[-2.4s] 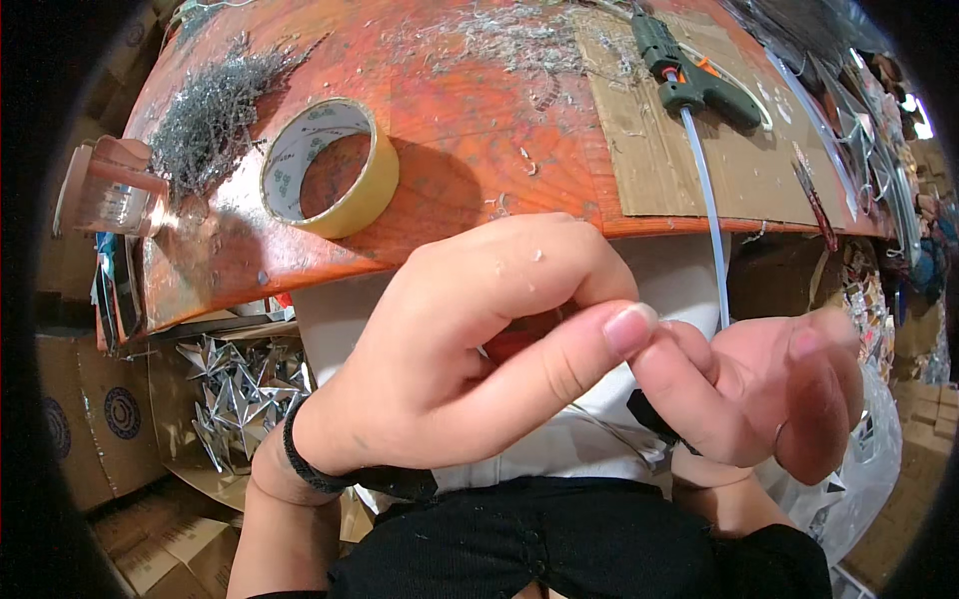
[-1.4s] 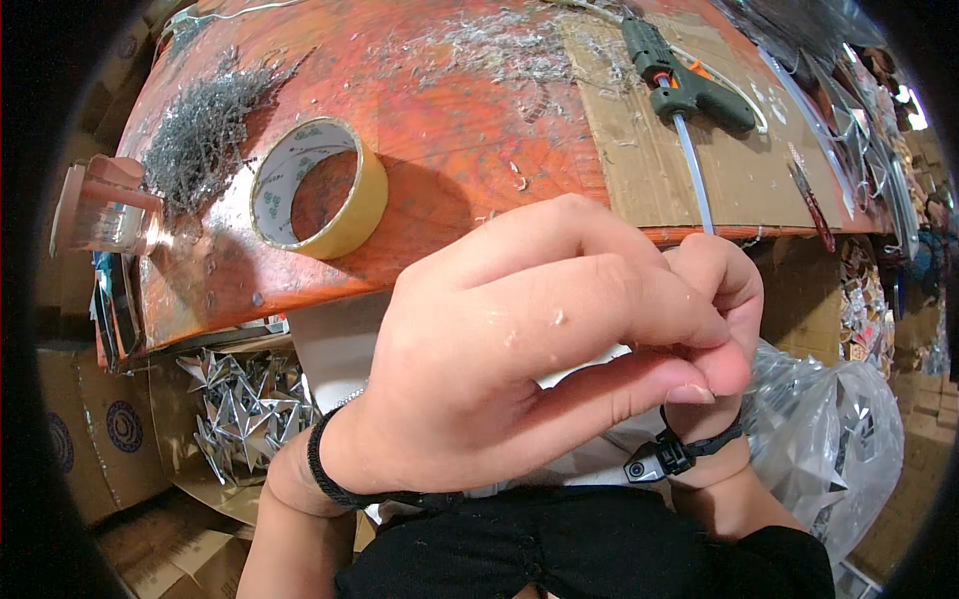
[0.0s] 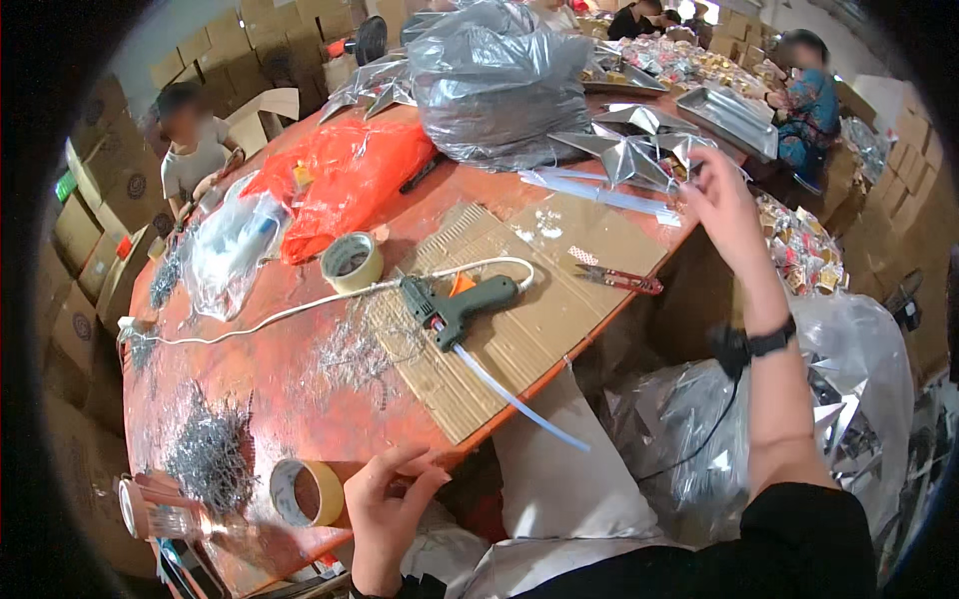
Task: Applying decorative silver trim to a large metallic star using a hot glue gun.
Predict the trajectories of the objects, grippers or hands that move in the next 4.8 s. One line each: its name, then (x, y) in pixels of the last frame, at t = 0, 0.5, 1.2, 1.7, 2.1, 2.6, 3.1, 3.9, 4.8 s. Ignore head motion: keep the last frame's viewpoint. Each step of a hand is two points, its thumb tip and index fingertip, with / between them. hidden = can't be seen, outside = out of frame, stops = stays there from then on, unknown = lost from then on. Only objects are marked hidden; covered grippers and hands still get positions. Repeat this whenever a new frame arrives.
large silver metallic star: (632, 147) (589, 123) (253, 473) (280, 495) stops
left hand: (435, 475)/(421, 451) (384, 432)/(385, 417) (399, 545)/(409, 541) (451, 499)/(465, 499) (501, 516)/(511, 492) (479, 475)/(492, 468) (457, 477)/(469, 462) (397, 504)/(403, 487) (509, 518)/(498, 490)
right hand: (687, 192)/(689, 162) (625, 148)/(617, 128) (313, 366)/(296, 369) (468, 440)/(443, 399) (469, 568)/(437, 575) (538, 583)/(532, 583) (509, 514)/(498, 502) (495, 452)/(494, 446) (490, 427)/(482, 408)

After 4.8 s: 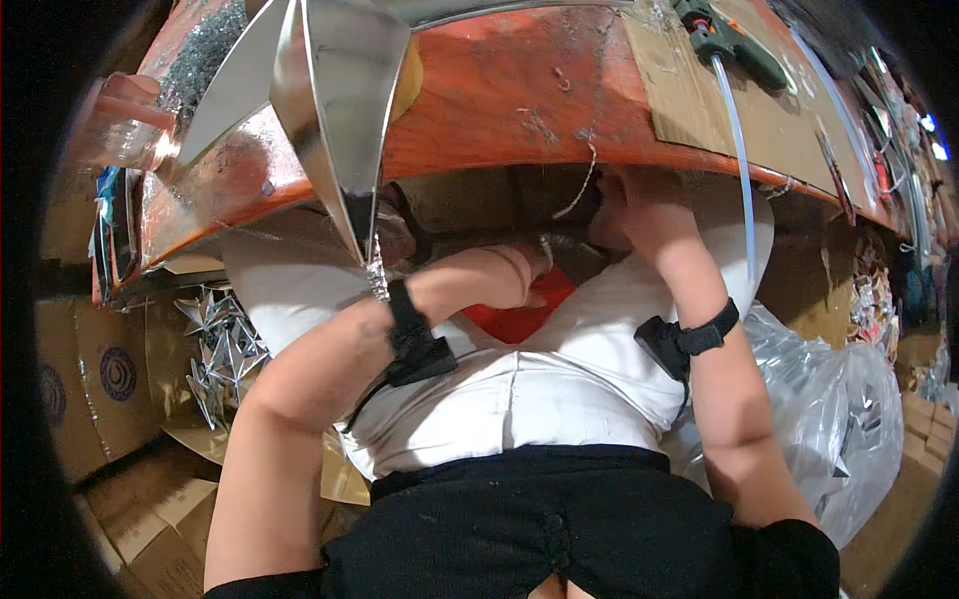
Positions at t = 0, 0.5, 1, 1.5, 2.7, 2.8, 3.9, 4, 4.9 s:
loose silver trim strand: (545, 249) (534, 234) (517, 217) (517, 217) (844, 99) (879, 95) (729, 7) hidden hidden
left hand: (540, 302)/(544, 264) (565, 281)/(558, 274) (447, 251)/(437, 238) (551, 336)/(546, 311) (542, 317)/(550, 308) (542, 315)/(550, 307) (532, 325)/(541, 312) (532, 319)/(540, 305) (459, 347)/(472, 320)
right hand: (604, 190)/(610, 165) (643, 188)/(641, 161) (633, 200)/(628, 183) (624, 182)/(622, 164) unknown

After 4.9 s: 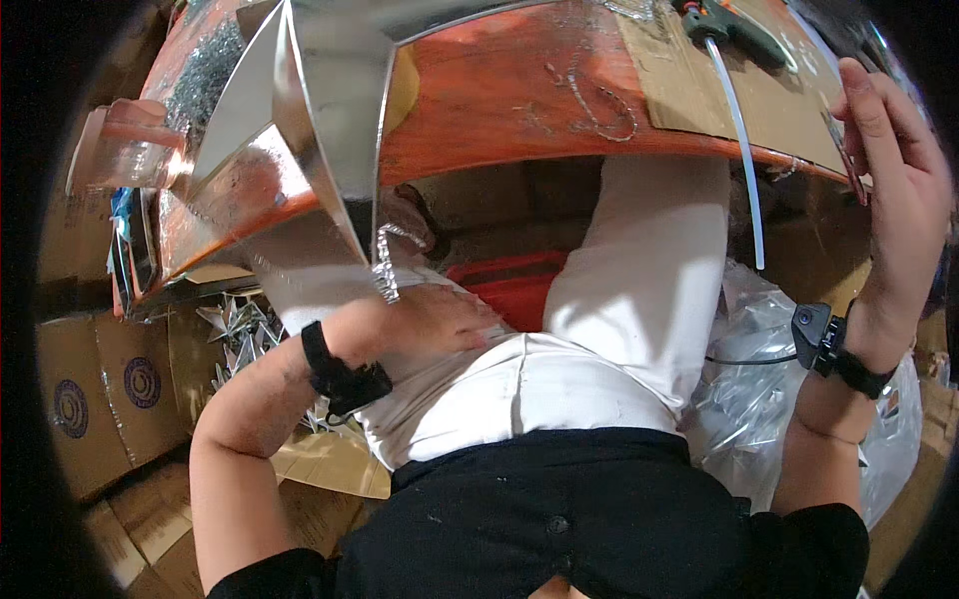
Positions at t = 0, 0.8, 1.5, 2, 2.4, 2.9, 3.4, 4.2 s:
large silver metallic star: (312, 67) (312, 67) (312, 67) (312, 67) (312, 67) (312, 67) (379, 18) outside
dark green hot glue gun: (718, 25) (718, 25) (718, 25) (718, 25) (718, 25) (718, 25) (695, 29) hidden
left hand: (477, 341)/(490, 313) (366, 284)/(374, 273) (415, 422)/(424, 398) (387, 280)/(383, 283) (343, 376)/(337, 368) (236, 161)/(215, 107) (276, 192)/(292, 147) (381, 121)/(371, 102)
right hand: (841, 99)/(829, 112) (841, 203)/(825, 188) (647, 395)/(634, 374) (641, 267)/(651, 252) (732, 371)/(721, 343) (839, 69)/(839, 60) (726, 82)/(705, 26) unknown

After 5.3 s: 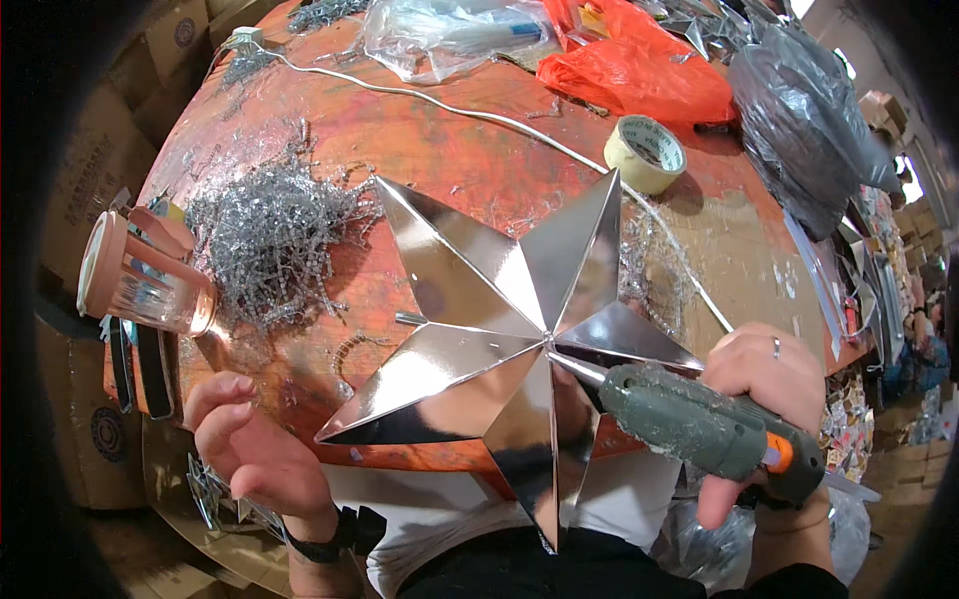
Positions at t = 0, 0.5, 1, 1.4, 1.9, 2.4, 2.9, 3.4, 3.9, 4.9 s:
large silver metallic star: (536, 344) (540, 342) (537, 342) (536, 339) (539, 343) (522, 330) (536, 335) (544, 360) (550, 365) (516, 332)
dark green hot glue gun: (704, 427) (695, 455) (698, 504) (677, 528) (677, 571) (725, 511) (691, 457) (703, 510) (703, 529) (731, 487)
left hand: (238, 495)/(236, 399) (253, 480)/(272, 396) (283, 472)/(300, 395) (309, 465)/(307, 388) (305, 455)/(299, 365) (476, 590)/(433, 506) (544, 579)/(546, 528) outside/(311, 590) (286, 539)/(208, 427) outside/(474, 544)
right hand: (673, 538)/(716, 407) (667, 471)/(700, 424) (696, 495)/(715, 463) (659, 580)/(704, 492) (699, 555)/(704, 521) (698, 594)/(750, 450) (643, 563)/(717, 413) (695, 505)/(734, 458) (675, 565)/(736, 488) (686, 569)/(740, 437)

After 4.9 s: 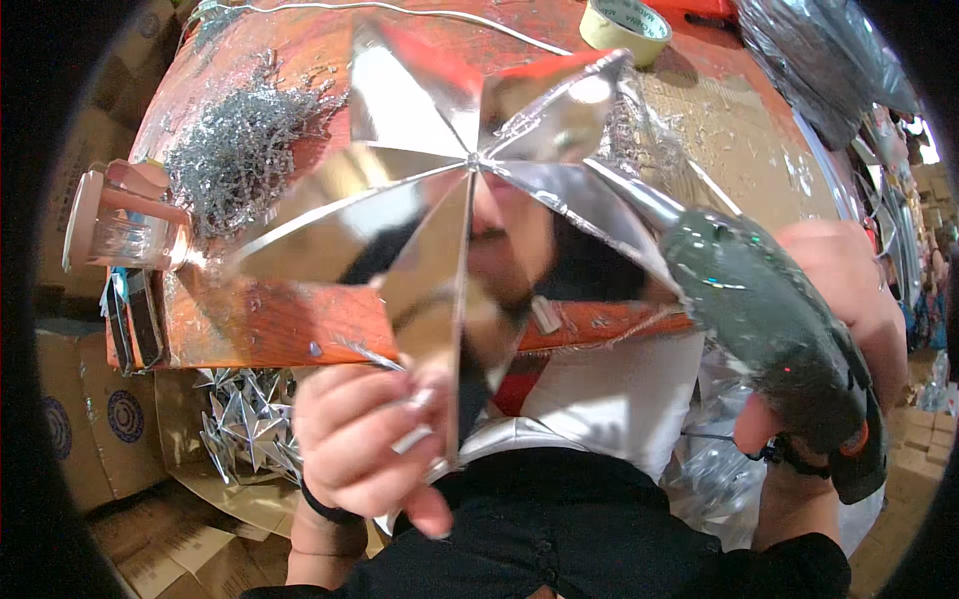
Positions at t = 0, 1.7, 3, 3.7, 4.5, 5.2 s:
large silver metallic star: (472, 180) (480, 165) (489, 187) (499, 175) (501, 185) (506, 180)
dark green hot glue gun: (772, 329) (754, 426) (724, 174) stops
left hand: (460, 536)/(433, 448) (240, 329)/(201, 292) (424, 285)/outside (390, 280)/(480, 41) (393, 277)/(469, 58) (402, 278)/(470, 49)
right hand: (700, 494)/(767, 302) (755, 360)/(769, 359) (589, 347)/(558, 377) (583, 249)/(573, 200) (536, 180)/(518, 139) (570, 125)/(549, 93)

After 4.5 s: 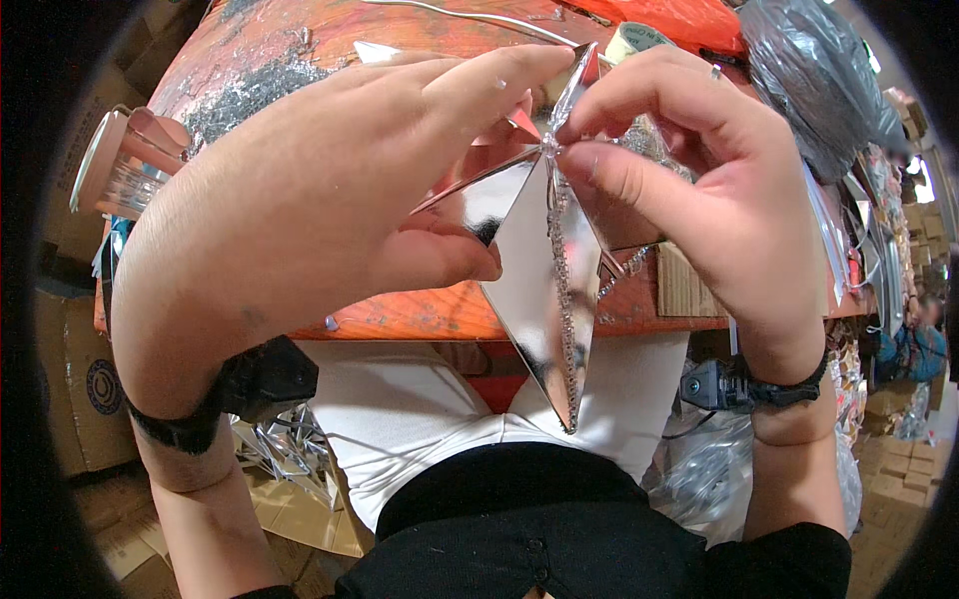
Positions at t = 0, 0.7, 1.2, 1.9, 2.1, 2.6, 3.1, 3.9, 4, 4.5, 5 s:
large silver metallic star: (542, 183) (547, 179) (500, 180) (541, 208) (546, 202) (532, 209) (521, 195) (525, 210) (525, 210) (525, 208) (531, 199)
left hand: (430, 254)/(529, 70) (438, 257)/(529, 62) (399, 186)/(556, 17) (480, 242)/(587, 61) (482, 247)/(600, 64) (487, 284)/(617, 77) (461, 289)/(558, 87) (457, 279)/(545, 83) (457, 282)/(546, 84) (461, 287)/(543, 95) (459, 287)/(537, 103)
right hand: (576, 181)/(568, 145) (613, 140)/(598, 111) (813, 122)/(777, 107) (576, 398)/(554, 472) (600, 479)/(585, 488) (635, 303)/(612, 299) (585, 290)/(559, 267) (599, 178)/(558, 134) (602, 175)/(557, 131) (633, 179)/(576, 119) (649, 189)/(623, 125)

